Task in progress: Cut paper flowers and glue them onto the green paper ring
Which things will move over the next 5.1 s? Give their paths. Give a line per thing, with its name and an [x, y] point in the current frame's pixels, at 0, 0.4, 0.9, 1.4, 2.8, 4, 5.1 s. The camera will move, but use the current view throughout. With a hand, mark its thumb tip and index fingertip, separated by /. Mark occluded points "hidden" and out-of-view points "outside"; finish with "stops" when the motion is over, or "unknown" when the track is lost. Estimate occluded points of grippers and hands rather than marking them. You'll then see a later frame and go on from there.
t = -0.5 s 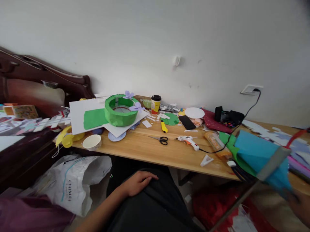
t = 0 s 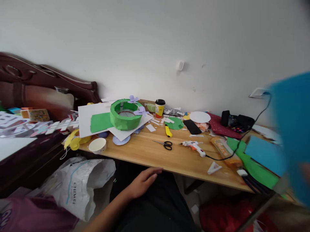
folded blue paper sheet: hidden [157, 174] [152, 165] [153, 161] [217, 129] [152, 149] [140, 142]
left hand: [156, 175]/[163, 169] [135, 164]/[152, 156] [138, 153]/[154, 158] [143, 157]/[142, 147] [139, 143]/[142, 143] [142, 150]/[145, 148] [130, 145]/[131, 145]

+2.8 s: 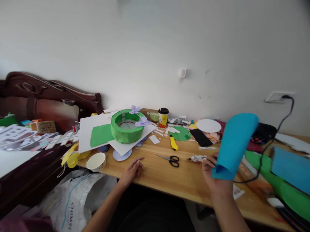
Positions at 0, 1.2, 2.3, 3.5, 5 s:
folded blue paper sheet: [235, 146] [156, 168] [142, 159] [146, 176] [145, 190]
left hand: [140, 160]/[145, 158] [144, 169]/[148, 166] [130, 163]/[133, 162] [134, 171]/[135, 168] [130, 178]/[130, 177]
right hand: [225, 156]/[223, 157] [168, 171]/[167, 171] [167, 161]/[166, 149] [135, 139]/[133, 132] [160, 175]/[161, 182]

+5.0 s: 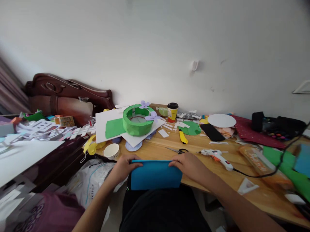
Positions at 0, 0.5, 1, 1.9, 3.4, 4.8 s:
folded blue paper sheet: [156, 175] [161, 173] [164, 173] [166, 177] [166, 176] [157, 167]
left hand: [143, 164]/[142, 164] [149, 154]/[147, 157] [155, 153]/[153, 155] [162, 164]/[160, 154] [162, 166]/[166, 156] [153, 176]/[152, 173]
right hand: [170, 163]/[171, 169] [173, 158]/[175, 158] [171, 154]/[170, 153] [163, 159]/[160, 154] [187, 151]/[185, 151] [230, 168]/[228, 163]

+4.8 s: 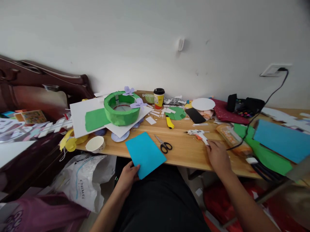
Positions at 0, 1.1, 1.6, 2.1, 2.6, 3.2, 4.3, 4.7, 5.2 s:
folded blue paper sheet: [145, 155] [142, 149] [149, 148] [125, 142] [130, 141] [136, 141] [136, 140] [137, 141] [134, 141]
black-handled scissors: [163, 145] [171, 152] [178, 143] [168, 140] [151, 155] [154, 164] [155, 164] [154, 165] [159, 161]
left hand: [142, 164]/[140, 161] [129, 155]/[130, 150] [124, 162]/[133, 150] [147, 143]/[147, 144] unknown
right hand: [208, 146]/[207, 142] [175, 156]/[174, 154] [166, 143]/[167, 146] [152, 143]/[151, 144] [145, 167]/[148, 162] [153, 169]/[152, 164] [156, 167]/[153, 165] [157, 166]/[153, 165] [158, 164]/[156, 162]

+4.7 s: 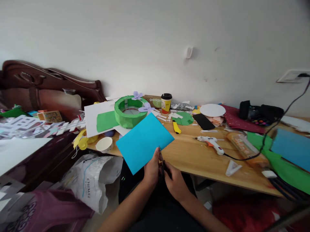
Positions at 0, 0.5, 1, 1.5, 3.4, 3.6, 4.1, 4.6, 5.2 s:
black-handled scissors: [163, 164] [166, 161] [166, 161] [166, 160] [165, 159] [165, 158] [166, 157] stops
right hand: [163, 169]/[159, 168] [164, 167]/[163, 165] [164, 166]/[161, 163] [165, 166]/[162, 165] [164, 166]/[160, 164] [164, 165]/[160, 163] [166, 165]/[161, 161] [167, 165]/[163, 163] [168, 163]/[165, 163]

